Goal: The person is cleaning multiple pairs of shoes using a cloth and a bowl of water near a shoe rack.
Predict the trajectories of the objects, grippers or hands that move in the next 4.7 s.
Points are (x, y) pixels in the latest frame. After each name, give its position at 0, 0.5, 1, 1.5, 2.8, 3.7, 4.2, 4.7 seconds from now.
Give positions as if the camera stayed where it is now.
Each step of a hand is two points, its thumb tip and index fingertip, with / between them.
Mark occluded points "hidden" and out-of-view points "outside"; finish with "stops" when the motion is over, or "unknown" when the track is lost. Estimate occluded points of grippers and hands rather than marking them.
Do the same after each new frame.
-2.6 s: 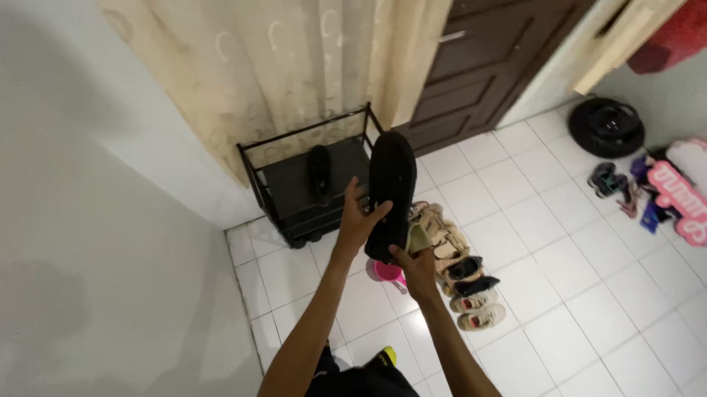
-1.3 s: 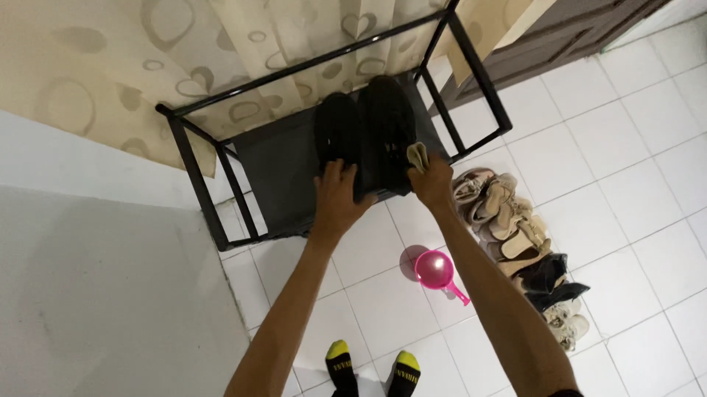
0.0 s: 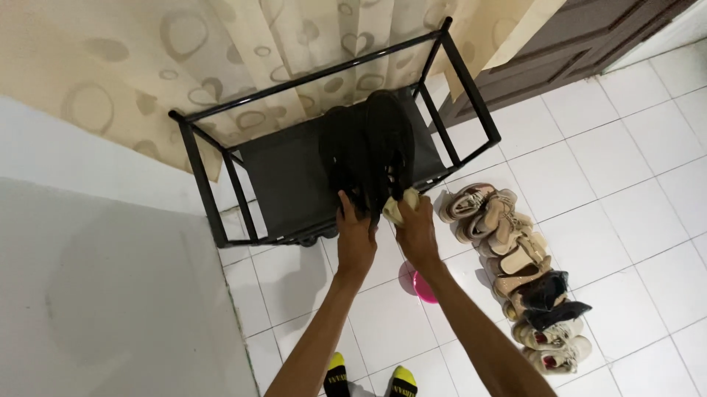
black lace-up sneaker: (389, 143) (403, 261) (378, 250) (373, 227) (367, 240) (365, 246) (365, 246) (371, 228)
black lace-up sneaker: (346, 158) (363, 271) (354, 255) (358, 226) (352, 237) (358, 233) (356, 234) (356, 223)
pale yellow cleaning cloth: (400, 205) (417, 318) (387, 275) (381, 231) (379, 231) (328, 244) (345, 245) (379, 229)
left hand: (372, 226)/(374, 213) (390, 338)/(385, 318) (374, 291)/(372, 281) (367, 243)/(364, 237) (366, 242)/(357, 231) (316, 252)/(314, 244) (326, 254)/(314, 245) (360, 241)/(358, 229)
right hand: (398, 221)/(397, 203) (415, 332)/(412, 315) (390, 288)/(386, 270) (380, 240)/(378, 227) (376, 236)/(379, 228) (333, 250)/(330, 239) (343, 241)/(345, 239) (368, 232)/(376, 226)

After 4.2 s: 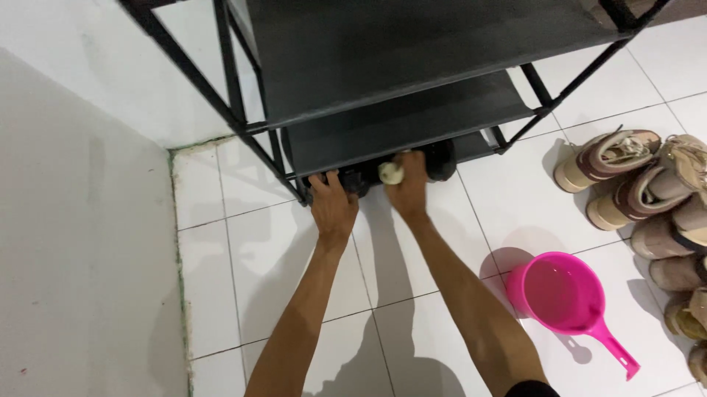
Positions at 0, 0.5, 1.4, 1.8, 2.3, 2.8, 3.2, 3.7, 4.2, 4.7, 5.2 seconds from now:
black lace-up sneaker: (440, 160) (438, 152) (431, 154) (421, 150) stops
black lace-up sneaker: (407, 165) (401, 162) (391, 162) (386, 156) stops
pale yellow cleaning cloth: (391, 172) (449, 160) (450, 163) (536, 206) (521, 287) (534, 311) (546, 332) (558, 343) (534, 325) (545, 322) (556, 316)
left hand: (350, 195)/(332, 171) (409, 184)/(409, 161) (414, 187)/(410, 161) (512, 234)/(521, 185) (512, 291)/(519, 277) (537, 322)/(516, 315) (547, 335)/(526, 335) (551, 337)/(529, 329) (520, 329)/(515, 321) (521, 331)/(520, 316) (530, 326)/(530, 315)
right hand: (389, 164)/(391, 161) (431, 162)/(443, 157) (452, 164)/(457, 145) (526, 214)/(528, 188) (527, 300)/(528, 291) (523, 326)/(536, 321) (546, 348)/(559, 334) (566, 364)/(570, 345) (540, 340)/(533, 336) (545, 347)/(539, 340) (564, 352)/(554, 346)

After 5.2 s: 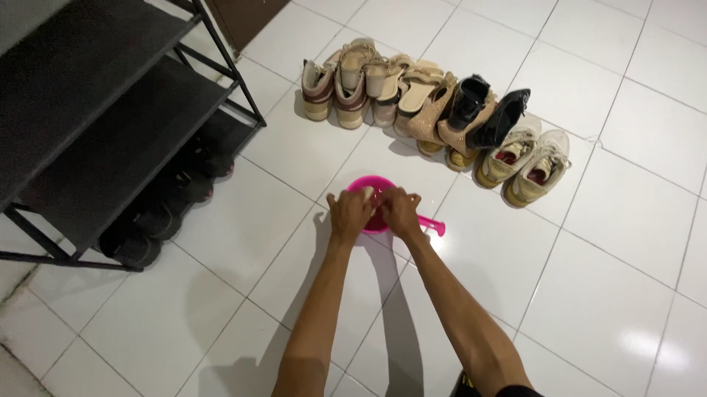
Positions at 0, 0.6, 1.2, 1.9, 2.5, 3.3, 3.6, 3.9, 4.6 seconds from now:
pale yellow cleaning cloth: (370, 195) (373, 211) (364, 193) (360, 200) (360, 197) (372, 213) (371, 215) (369, 206) (377, 194)
left hand: (365, 214)/(364, 208) (364, 219)/(366, 208) (353, 197)/(351, 194) (354, 194)/(354, 189) (354, 190)/(351, 187) (367, 216)/(369, 210) (364, 225)/(365, 216) (361, 215)/(362, 210) (368, 211)/(366, 196)
right hand: (384, 213)/(381, 214) (381, 216)/(380, 218) (363, 217)/(366, 217) (370, 215)/(369, 211) (375, 209)/(372, 208) (381, 210)/(379, 217) (379, 212)/(377, 218) (375, 214)/(371, 201) (389, 189)/(382, 181)

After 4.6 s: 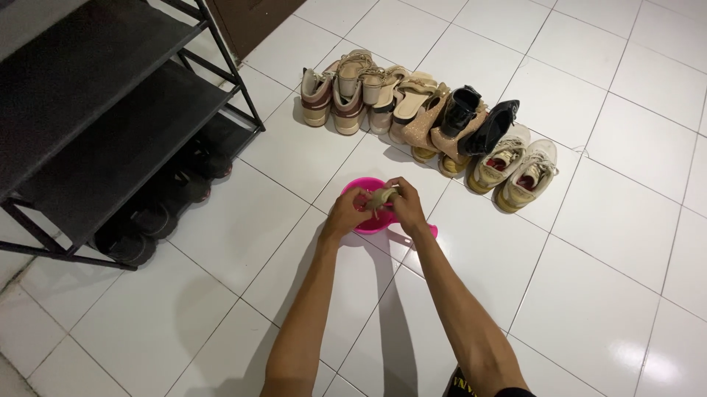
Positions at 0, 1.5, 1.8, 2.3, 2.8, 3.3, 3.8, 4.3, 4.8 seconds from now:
pale yellow cleaning cloth: (380, 198) (375, 221) (376, 225) (373, 222) (374, 223) (373, 222) (372, 222) (374, 215) (376, 207)
left hand: (371, 215)/(369, 200) (367, 227)/(370, 213) (369, 226)/(371, 216) (365, 219)/(367, 221) (368, 214)/(368, 221) (371, 214)/(370, 219) (373, 219)/(370, 224) (368, 228)/(372, 218) (367, 210)/(378, 203)
right hand: (392, 193)/(385, 185) (378, 217)/(376, 213) (379, 217)/(378, 219) (376, 220)/(376, 224) (377, 217)/(379, 223) (370, 217)/(379, 223) (372, 219)/(378, 221) (375, 222)/(377, 213) (376, 211)/(378, 208)

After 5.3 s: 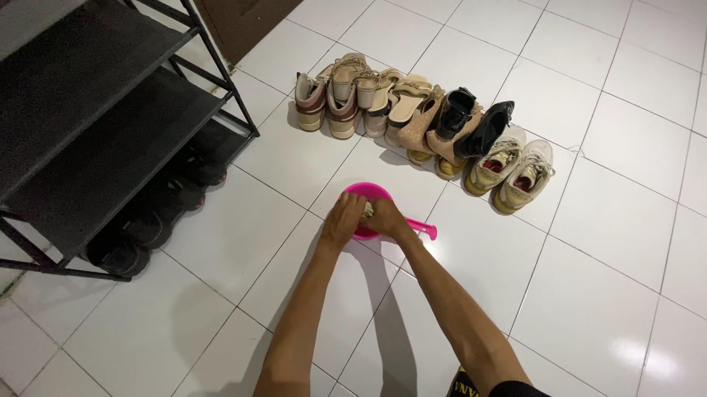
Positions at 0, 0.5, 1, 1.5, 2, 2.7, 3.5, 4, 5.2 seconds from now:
pale yellow cleaning cloth: (367, 208) (371, 216) (370, 219) (372, 202) (370, 203) (371, 207) (367, 204) (376, 199) (447, 153)
glossy black pointed shoe: (455, 112) (455, 112) (455, 112) (455, 112) (455, 112) (455, 112) (455, 112) (455, 112) (478, 86)
glossy black pointed shoe: (485, 130) (485, 130) (485, 130) (485, 130) (485, 130) (485, 130) (485, 130) (485, 130) (497, 107)
left hand: (357, 210)/(360, 206) (366, 213)/(366, 217) (364, 220)/(366, 219) (366, 216)/(368, 195) (362, 201)/(369, 186) (367, 209)/(366, 213) (362, 218)/(367, 196) (377, 205)/(376, 196) (453, 130)/(451, 120)
right hand: (360, 223)/(364, 212) (372, 219)/(375, 215) (370, 216)/(378, 218) (372, 205)/(369, 206) (367, 185)/(373, 203) (370, 192)/(376, 219) (372, 193)/(373, 210) (382, 198)/(378, 198) (467, 156)/(474, 144)

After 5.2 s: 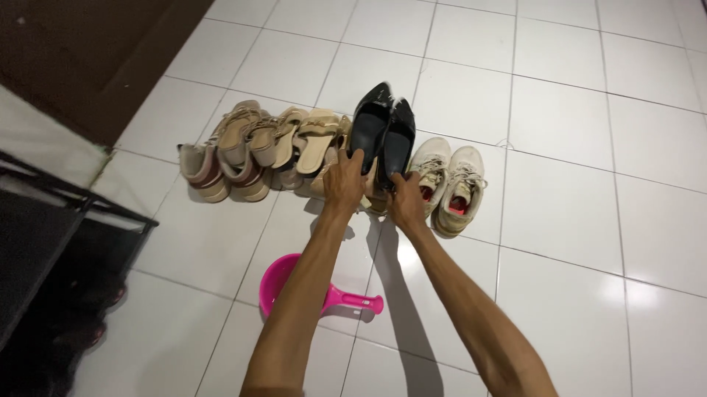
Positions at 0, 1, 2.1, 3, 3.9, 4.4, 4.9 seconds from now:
pale yellow cleaning cloth: (362, 202) (46, 379) (32, 372) (123, 222) (187, 194) (189, 217) (167, 258)
glossy black pointed shoe: (369, 127) outside outside outside (128, 219) (129, 258) (94, 294)
glossy black pointed shoe: (397, 143) (12, 295) outside outside stops
left hand: (362, 174)/(356, 166) (32, 332)/outside outside outside (179, 260)/(144, 225) (163, 258)/(145, 241) (140, 269)/(130, 256)
right hand: (387, 194)/(390, 179) (89, 300)/(73, 294) (2, 339)/outside (103, 219)/(133, 198) (194, 204)/(183, 187) (192, 217)/(186, 189) (160, 266)/(166, 265)

